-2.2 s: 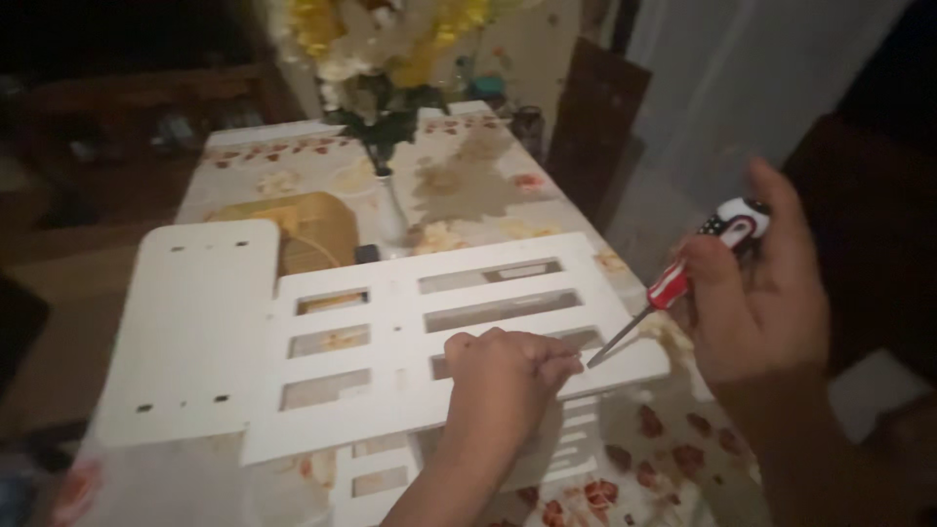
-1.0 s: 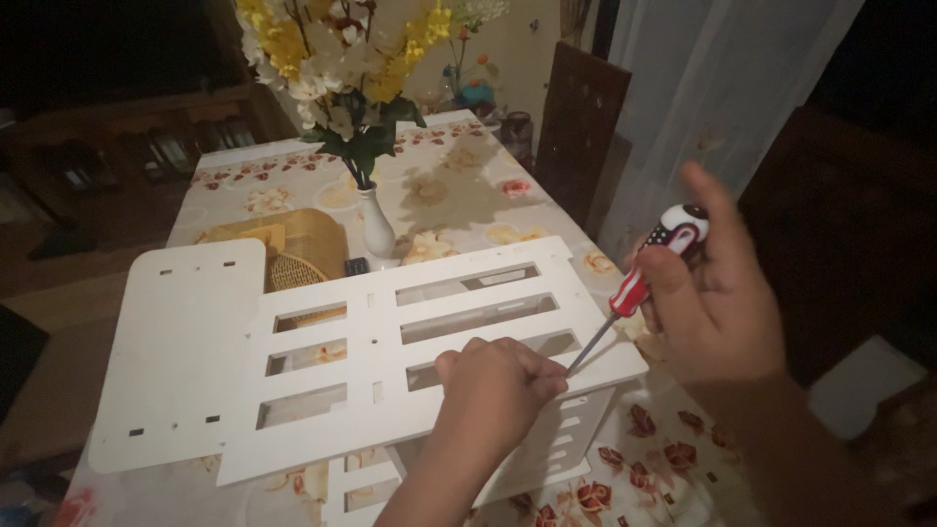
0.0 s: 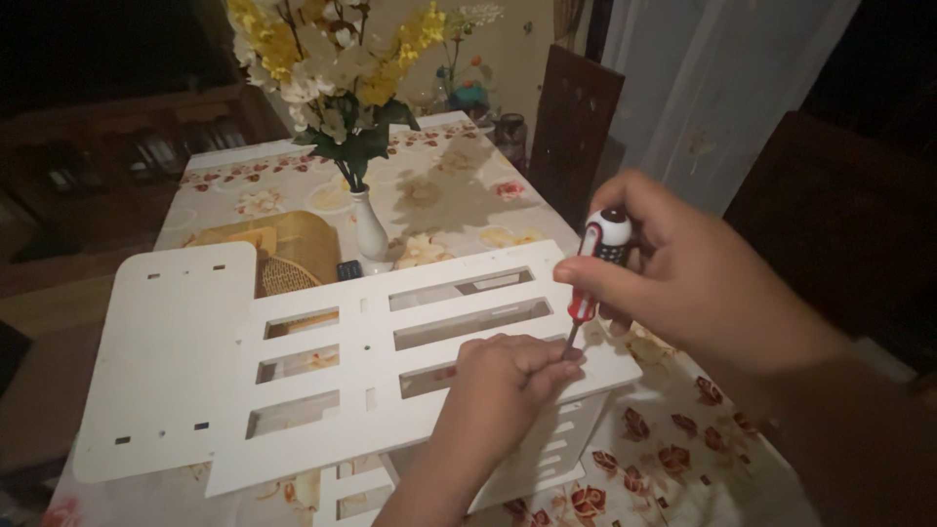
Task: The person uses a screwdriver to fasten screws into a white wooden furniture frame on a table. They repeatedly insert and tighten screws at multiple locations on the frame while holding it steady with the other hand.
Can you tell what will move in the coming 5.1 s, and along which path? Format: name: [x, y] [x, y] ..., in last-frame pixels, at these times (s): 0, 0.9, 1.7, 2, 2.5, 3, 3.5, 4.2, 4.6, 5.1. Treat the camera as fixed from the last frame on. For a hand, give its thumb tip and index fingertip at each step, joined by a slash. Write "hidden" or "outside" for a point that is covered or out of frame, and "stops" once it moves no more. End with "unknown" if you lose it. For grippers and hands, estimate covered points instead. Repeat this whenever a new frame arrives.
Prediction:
left hand: [577, 374]/[574, 354] [574, 376]/[572, 369] [575, 378]/[573, 372] [575, 376]/[573, 372] [573, 380]/[574, 376] [574, 373]/[573, 362] [572, 376]/[572, 369] stops
right hand: [563, 275]/[586, 258] [563, 262]/[606, 205] [559, 239]/[600, 189] [598, 251]/[595, 218] [596, 248]/[606, 203] [582, 231]/[636, 219] [613, 257]/[573, 239] [600, 261]/[589, 230] [581, 233]/[633, 224] [604, 260]/[573, 215]

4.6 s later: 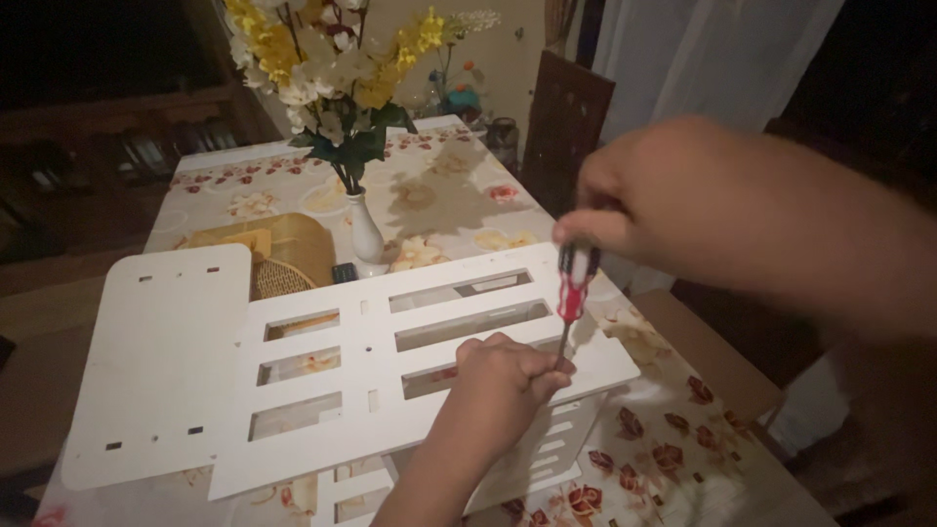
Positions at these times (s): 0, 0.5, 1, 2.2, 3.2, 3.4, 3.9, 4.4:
right hand: [575, 240]/[625, 231] [598, 267]/[568, 223] [524, 234]/[636, 262] [570, 271]/[545, 244] [570, 252]/[620, 247] [518, 236]/[621, 268] [566, 256]/[559, 225] [554, 289]/[575, 193]

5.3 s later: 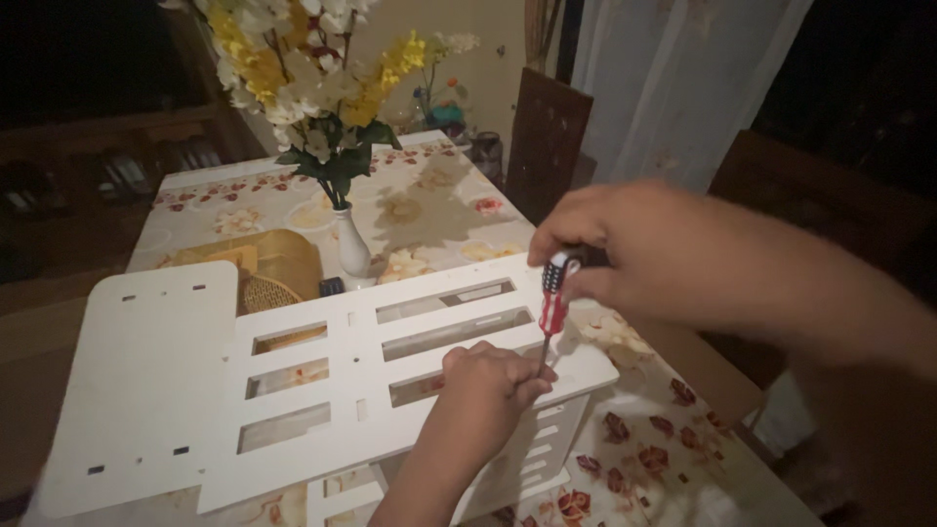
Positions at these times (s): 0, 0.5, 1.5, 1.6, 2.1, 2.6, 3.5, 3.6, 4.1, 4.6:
right hand: [546, 294]/[523, 260] [550, 266]/[610, 259] [538, 263]/[611, 269] [530, 289]/[561, 228] [546, 251]/[617, 258] [580, 294]/[544, 259] [554, 290]/[538, 261] [560, 285]/[580, 282] [543, 302]/[545, 252] [504, 245]/[581, 281]

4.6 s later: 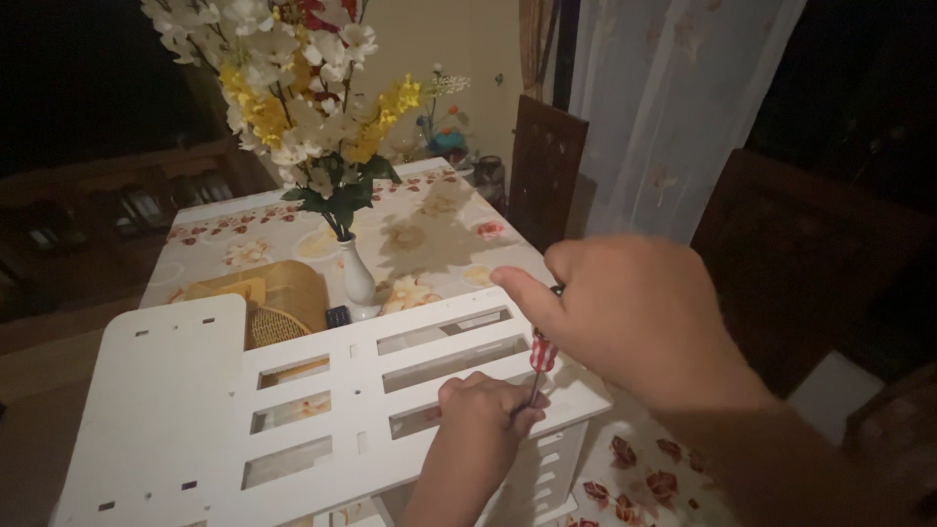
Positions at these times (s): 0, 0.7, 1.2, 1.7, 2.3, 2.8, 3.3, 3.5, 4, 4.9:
right hand: [495, 281]/[572, 312] [511, 285]/[569, 306] [532, 342]/[510, 306] [521, 282]/[587, 302] [501, 275]/[582, 294] [532, 317]/[519, 286] [521, 279]/[538, 280] [534, 317]/[512, 289] [520, 284]/[581, 310] [524, 314]/[519, 272]

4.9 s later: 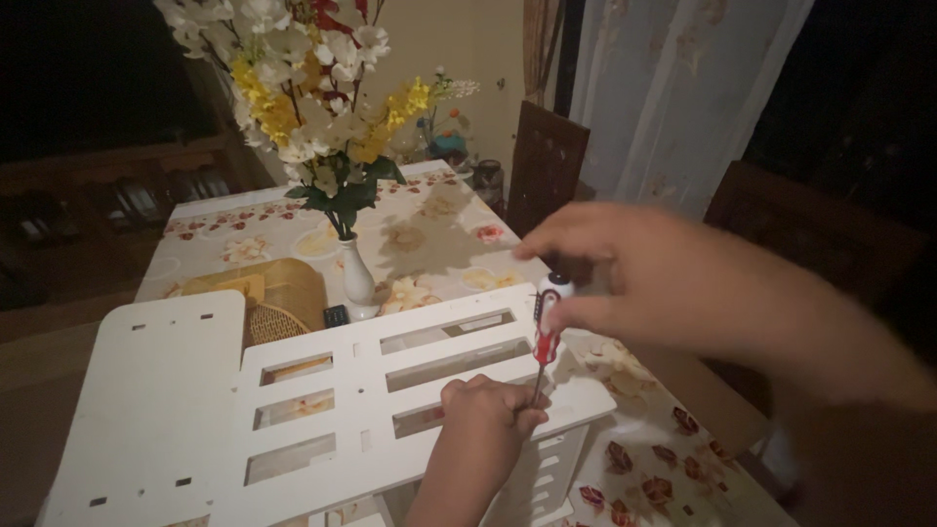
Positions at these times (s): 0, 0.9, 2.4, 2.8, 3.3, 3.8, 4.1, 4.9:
right hand: [531, 317]/[525, 276] [531, 323]/[504, 298] [533, 335]/[497, 293] [507, 288]/[573, 291] [521, 333]/[488, 308] [510, 301]/[593, 316] [534, 350]/[479, 285] [523, 353]/[524, 255]

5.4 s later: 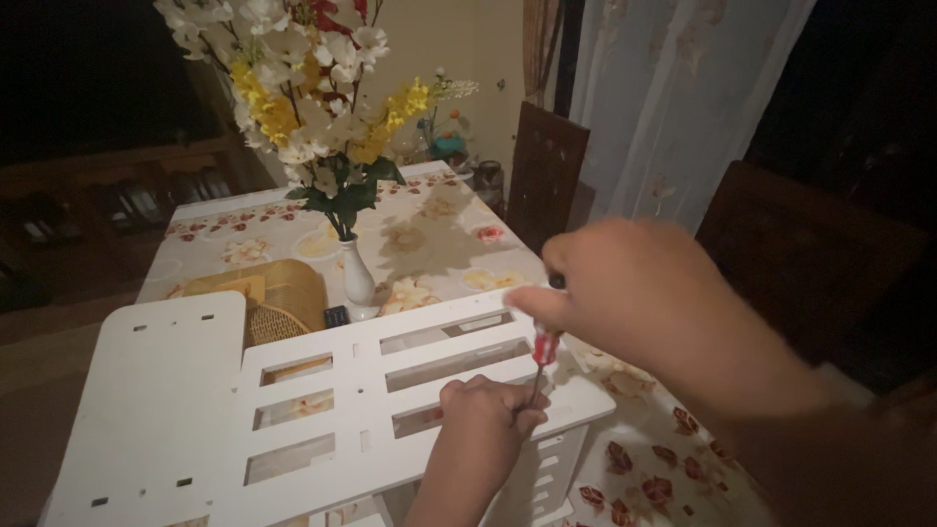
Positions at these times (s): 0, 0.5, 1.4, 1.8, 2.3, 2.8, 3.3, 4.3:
right hand: [528, 309]/[578, 294] [562, 330]/[530, 299] [535, 324]/[512, 287] [506, 290]/[568, 295] [535, 318]/[527, 296] [518, 312]/[550, 291] [514, 291]/[548, 270] [505, 293]/[575, 302]

